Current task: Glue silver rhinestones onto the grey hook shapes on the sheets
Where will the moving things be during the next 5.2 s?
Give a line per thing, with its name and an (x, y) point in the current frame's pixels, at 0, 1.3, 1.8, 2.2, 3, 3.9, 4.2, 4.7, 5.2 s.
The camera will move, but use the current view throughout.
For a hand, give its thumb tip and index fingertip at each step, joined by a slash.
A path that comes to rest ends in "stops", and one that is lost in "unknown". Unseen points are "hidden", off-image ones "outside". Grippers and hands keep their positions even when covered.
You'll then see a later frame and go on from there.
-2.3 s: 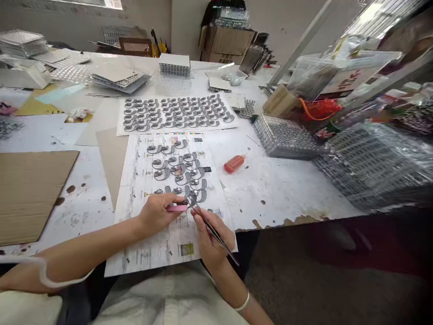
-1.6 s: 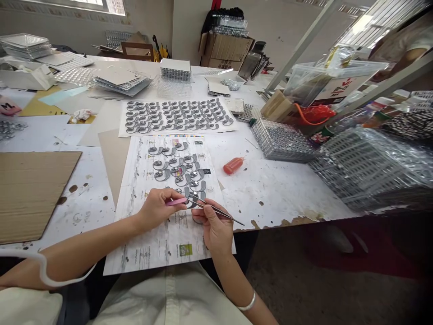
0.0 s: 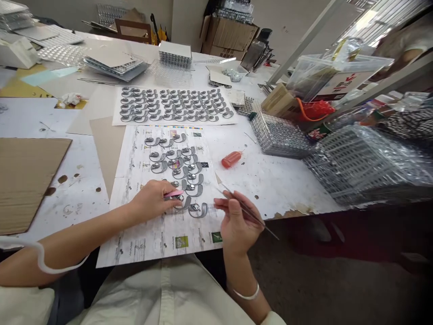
pink tweezers: (174, 193) (173, 198) (172, 199) (173, 199) (114, 141) (109, 149) (110, 150) (113, 147) (120, 165)
black tweezers: (248, 211) (253, 139) (251, 144) (272, 148) (269, 164) stops
red glue bottle: (231, 159) (231, 159) (231, 159) (231, 159) (231, 159) (235, 153) (229, 155) (246, 136) (239, 132)
left hand: (181, 202)/(168, 205) (172, 192)/(177, 192) (173, 194)/(178, 193) (173, 194)/(177, 193) (128, 133)/(140, 146) (114, 143)/(121, 143) (112, 147)/(121, 147) (119, 142)/(129, 145) (146, 164)/(145, 164)
right hand: (231, 200)/(233, 196) (248, 136)/(247, 133) (248, 138)/(249, 135) (264, 141)/(263, 141) (246, 164)/(241, 150) (233, 153)/(226, 156) (226, 153)/(220, 158) (242, 133)/(235, 135) (235, 123)/(226, 128)

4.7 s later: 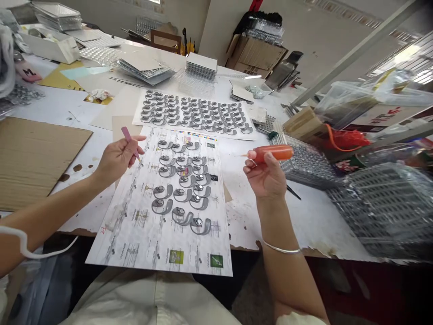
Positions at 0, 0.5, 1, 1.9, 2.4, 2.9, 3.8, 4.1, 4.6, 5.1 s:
pink tweezers: (131, 144) (134, 162) (186, 222) (179, 232) (179, 238) stops
red glue bottle: (271, 154) (263, 147) (264, 159) (227, 185) (221, 187) stops
left hand: (138, 139)/(146, 144) (159, 166)/(158, 165) (196, 208)/(207, 209) (196, 205)/(198, 211) stops
right hand: (267, 151)/(257, 151) (262, 139)/(250, 142) (272, 146)/(252, 152) (220, 182)/(221, 185) (212, 186)/(214, 188) (210, 186)/(212, 190) (210, 186)/(211, 192) (214, 183)/(214, 188) stops

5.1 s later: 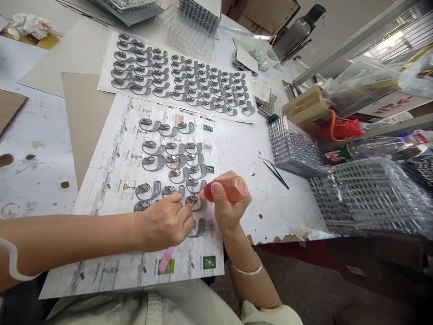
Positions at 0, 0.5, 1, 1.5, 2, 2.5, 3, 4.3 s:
pink tweezers: (168, 255) (168, 255) (167, 253) (168, 249) (168, 244) (169, 231) (170, 214) (170, 207)
red glue bottle: (225, 190) (226, 190) (229, 192) (231, 197) (231, 202) (230, 205) (230, 206) (226, 204)
right hand: (212, 183)/(213, 187) (213, 183)/(214, 187) (214, 185)/(216, 191) (216, 189)/(218, 195) (214, 195)/(219, 199) (214, 197)/(218, 201) (214, 198)/(218, 204) (210, 198)/(213, 197)

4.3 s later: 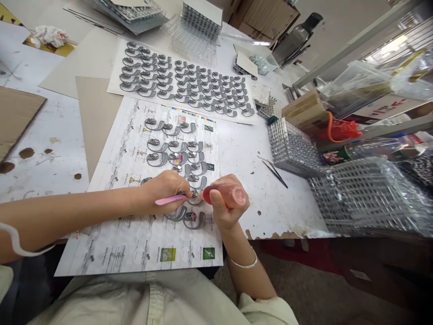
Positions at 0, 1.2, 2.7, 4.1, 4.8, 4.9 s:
pink tweezers: (173, 199) (163, 246) (157, 274) stops
red glue bottle: (225, 195) (252, 212) (224, 212) stops
left hand: (186, 195)/(188, 201) (188, 227)/(193, 232) (188, 234)/(178, 239) stops
right hand: (210, 190)/(213, 189) (253, 204)/(243, 202) (215, 210)/(213, 203) (215, 209)/(215, 204) (219, 208)/(219, 203) (218, 207)/(219, 203)

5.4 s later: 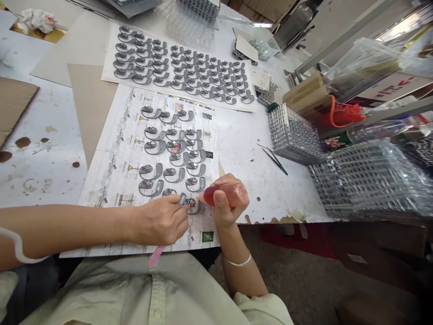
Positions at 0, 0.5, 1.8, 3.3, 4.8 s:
pink tweezers: (158, 253) (158, 251) (159, 236) (162, 221) (162, 219)
red glue bottle: (225, 195) (229, 197) (230, 207) (227, 209) (224, 207)
left hand: (187, 214)/(178, 222) (187, 214)/(178, 221) (183, 209)/(180, 218) (184, 208)/(180, 215) (181, 207)/(184, 215)
right hand: (215, 190)/(215, 187) (219, 191)/(220, 189) (219, 207)/(218, 197) (217, 210)/(215, 198) (215, 209)/(213, 196)

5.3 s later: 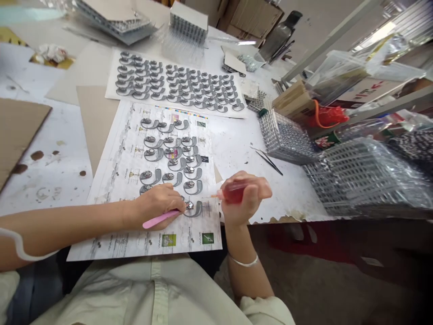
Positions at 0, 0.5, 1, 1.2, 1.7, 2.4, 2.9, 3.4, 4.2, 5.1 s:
pink tweezers: (162, 218) (178, 201) (171, 215) (171, 223) (171, 229) (180, 189) (177, 197) (176, 203) stops
red glue bottle: (242, 190) (250, 144) (229, 148) (229, 151) (218, 159) (237, 134) (229, 140) (215, 144) stops
left hand: (182, 208)/(183, 215) (192, 187)/(194, 192) (189, 186)/(190, 194) (190, 188)/(190, 194) (190, 195)/(187, 199) (192, 169)/(194, 174) (191, 170)/(193, 175) (189, 175)/(190, 179) stops
right hand: (248, 191)/(239, 190) (253, 133)/(247, 141) (230, 133)/(226, 147) (227, 141)/(222, 151) (214, 153)/(211, 158) (243, 117)/(237, 131) (228, 128)/(224, 144) (208, 138)/(208, 147) (203, 141)/(204, 155) (206, 140)/(205, 155)

